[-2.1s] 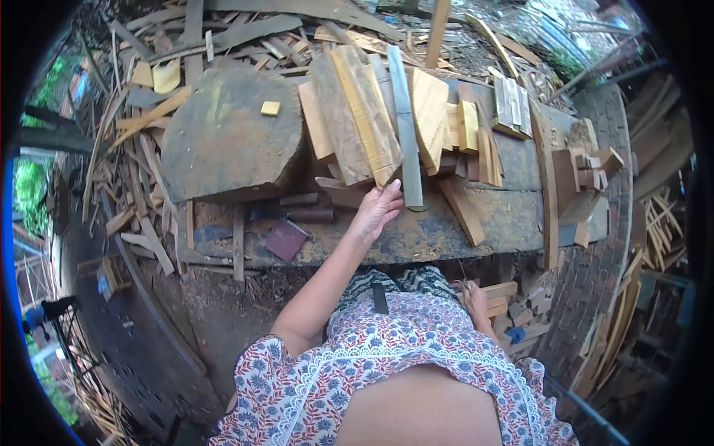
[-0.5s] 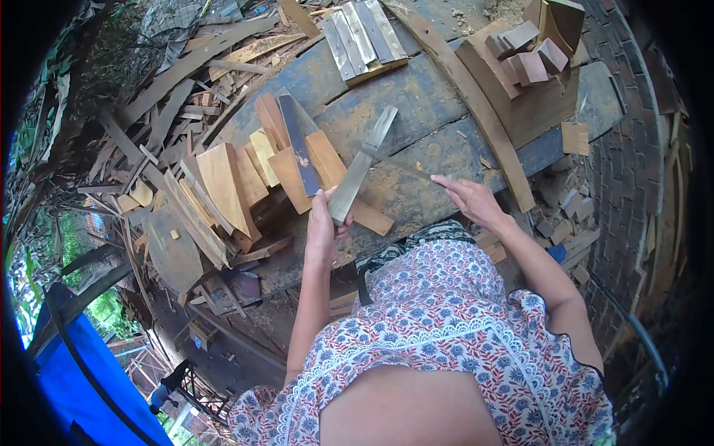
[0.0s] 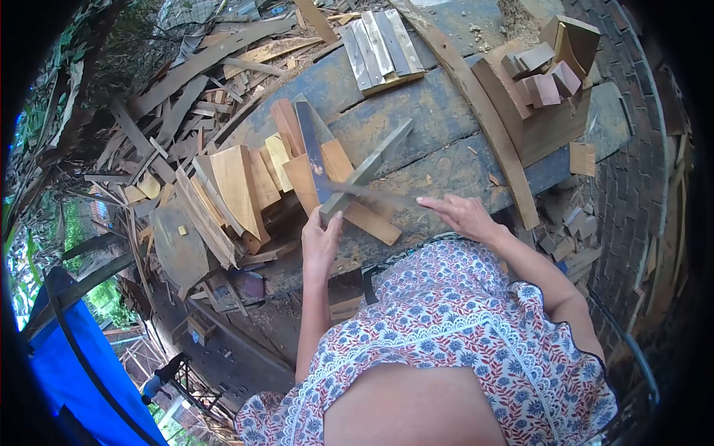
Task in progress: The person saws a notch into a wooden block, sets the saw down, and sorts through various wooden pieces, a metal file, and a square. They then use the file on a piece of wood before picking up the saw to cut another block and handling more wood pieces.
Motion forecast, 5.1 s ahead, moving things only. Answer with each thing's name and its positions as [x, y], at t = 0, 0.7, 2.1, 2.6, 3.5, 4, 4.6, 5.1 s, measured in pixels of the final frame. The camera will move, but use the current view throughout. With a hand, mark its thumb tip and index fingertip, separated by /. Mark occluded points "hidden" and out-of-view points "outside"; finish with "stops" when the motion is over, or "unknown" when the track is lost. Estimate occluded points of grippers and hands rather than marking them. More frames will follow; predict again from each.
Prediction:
thin flat metal file: [374, 194] [422, 150] [385, 207] [433, 143] [416, 161] [408, 176] [413, 172] [383, 196]
long blue-grey wooden strip: [367, 168] [373, 175] [386, 177] [442, 170] [476, 151] stops
thin tan slat with one dark face: [314, 152] [314, 152] [314, 152] [314, 152] [373, 163] [380, 176] stops
left hand: [340, 211]/[336, 209] [349, 221]/[339, 205] [355, 233]/[347, 215] [424, 239]/[411, 214] [363, 204]/[359, 198] [370, 207]/[370, 206] [364, 204]/[380, 212] [360, 205]/[366, 210]
right hand: [439, 211]/[422, 195] [462, 183]/[455, 168] [447, 230]/[433, 211] [432, 189]/[432, 203] [456, 213]/[452, 190] [450, 200]/[439, 184] [452, 205]/[444, 189] [444, 216]/[432, 200]

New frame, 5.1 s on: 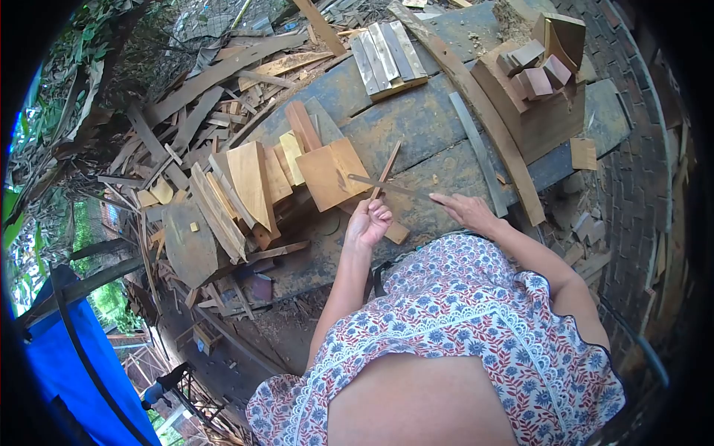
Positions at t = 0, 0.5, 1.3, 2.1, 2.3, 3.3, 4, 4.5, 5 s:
thin flat metal file: [390, 186] [475, 142] [328, 189] [418, 177] [442, 160] [398, 174] [399, 178] [448, 169] [434, 174]
thin tan slat with one dark face: [386, 172] [460, 161] [443, 129] stops
square golden wooden board: [334, 173] [334, 173] [334, 172] [384, 176] [388, 174] [387, 171] [394, 165] [450, 163] [440, 165]
left hand: [368, 195]/[374, 199] [453, 200]/[442, 190] [318, 192]/[326, 191] [362, 188]/[361, 178] [367, 182]/[373, 176] [365, 172]/[384, 172] [387, 166]/[391, 172] [446, 161]/[443, 162] [305, 183]/[286, 185]
right hand: [449, 205]/[437, 189] [491, 182]/[488, 164] [372, 233]/[360, 213] [450, 226]/[444, 207] [463, 194]/[458, 177] [421, 220]/[419, 203] [435, 214]/[428, 196] [461, 221]/[464, 201] [448, 220]/[451, 203]

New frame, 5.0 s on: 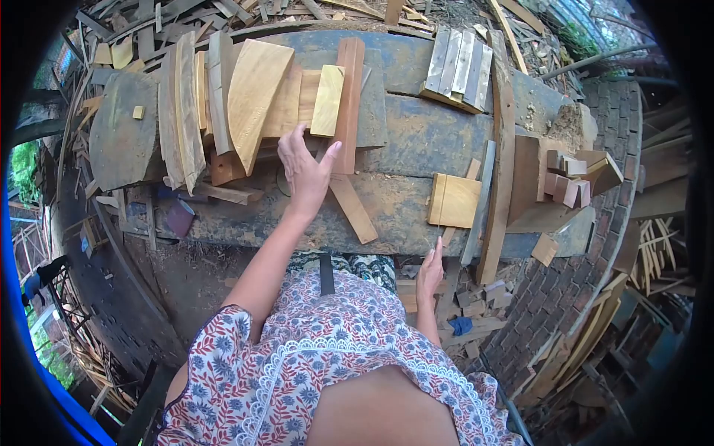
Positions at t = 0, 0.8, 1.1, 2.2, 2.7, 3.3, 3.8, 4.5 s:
thin flat metal file: [442, 203] [410, 188] [413, 186] [421, 191] [419, 182] [417, 183] [482, 202] [450, 177]
small pale yellow wooden block: [327, 100] [402, 160] [403, 159] [400, 170] [405, 173] [400, 166] [479, 199] [478, 200]
left hand: [337, 144]/[308, 128] [398, 163]/[390, 170] [399, 164]/[388, 168] [380, 166]/[390, 183] [394, 170]/[397, 182] [383, 163]/[396, 178] [461, 205]/[463, 187] [343, 160]/[354, 161]
right hand: [431, 251]/[442, 237] [422, 244]/[425, 226] [428, 240]/[429, 222] [430, 246]/[433, 228] [425, 236]/[428, 220] [427, 236]/[429, 220] [465, 246]/[475, 234] [439, 237]/[448, 221]

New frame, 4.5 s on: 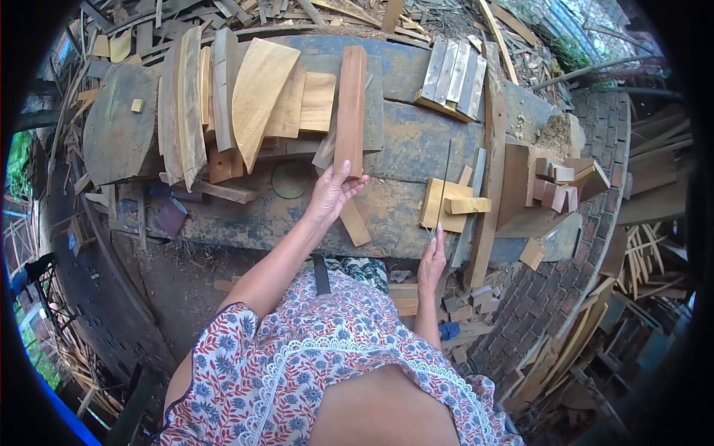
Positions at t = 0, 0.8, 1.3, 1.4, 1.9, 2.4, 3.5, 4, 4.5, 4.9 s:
thin flat metal file: [444, 182] [431, 191] [430, 179] [400, 202] [412, 188] [447, 188] [444, 177] [407, 205] [437, 179] [410, 193]
long reddish-brown wooden block: [351, 111] [402, 168] [396, 166] [396, 166] [396, 168] [394, 169] [399, 176] [397, 176] [395, 176] [399, 170]
left hand: [344, 162]/[353, 164] [384, 189]/[382, 165] [379, 186]/[369, 180] [375, 185]/[370, 179] [373, 189]/[370, 175] [374, 187]/[372, 175] [370, 174]/[380, 192] [372, 178]/[383, 194] stops
right hand: [433, 239]/[441, 224] [441, 244]/[444, 227] [444, 239]/[446, 221] [422, 255]/[425, 237] [440, 232]/[439, 216] [455, 219]/[461, 210] [457, 220]/[459, 206] [430, 251]/[430, 235] [449, 218]/[452, 202] [433, 244]/[433, 227]

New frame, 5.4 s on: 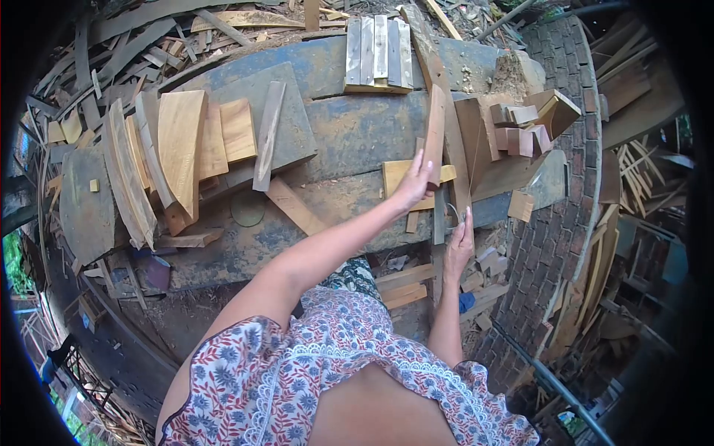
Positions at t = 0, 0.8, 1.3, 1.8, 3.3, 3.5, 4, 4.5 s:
thin flat metal file: [470, 176] [363, 184] [369, 188] [384, 167] [393, 175] [376, 193] [374, 182] [410, 170]
long reddish-brown wooden block: [434, 136] [457, 151] stops
short weathered grey slat with pale streak: [269, 136] [266, 136] [320, 172] [347, 169] [347, 180] [350, 172] [340, 178] [372, 164]
left hand: [431, 161]/[420, 149] [250, 183]/[261, 185] [298, 201]/[305, 205] [323, 185]/[327, 189] [320, 193]/[329, 198] [310, 186]/[326, 194] [306, 191]/[331, 193] [346, 187]/[354, 192]
right hand: [462, 223]/[469, 208] [374, 237]/[374, 216] [394, 245]/[393, 225] [408, 205]/[404, 190] [425, 213]/[418, 197] [419, 219]/[410, 205] [413, 217]/[406, 202] [442, 215]/[441, 194]

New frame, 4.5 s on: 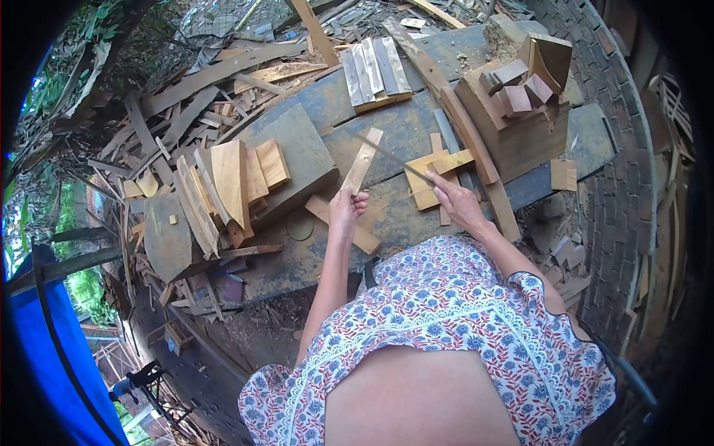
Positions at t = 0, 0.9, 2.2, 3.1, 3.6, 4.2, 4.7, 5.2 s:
thin flat metal file: [393, 157] [401, 139] [378, 188] [422, 164] [378, 170] [412, 165] [413, 170] [401, 153]
short weathered grey slat with pale streak: [361, 162] [453, 156] stops
curved pointed light wooden wedge: [230, 180] [230, 180] [370, 167] [368, 169] [364, 167] [365, 182] [358, 174] [357, 178]
left hand: [347, 185]/[358, 188] [223, 234]/[242, 220] [355, 187]/[360, 200] [364, 189]/[346, 191] [360, 187]/[342, 191] [345, 203]/[345, 203] [332, 189]/[328, 184] [332, 192]/[328, 186]
right hand: [437, 190]/[430, 171] [444, 183]/[439, 164] [423, 207]/[411, 195] [448, 191]/[443, 178] [431, 198]/[418, 185] [437, 187]/[432, 177] [441, 194]/[436, 182] [437, 187]/[431, 175]

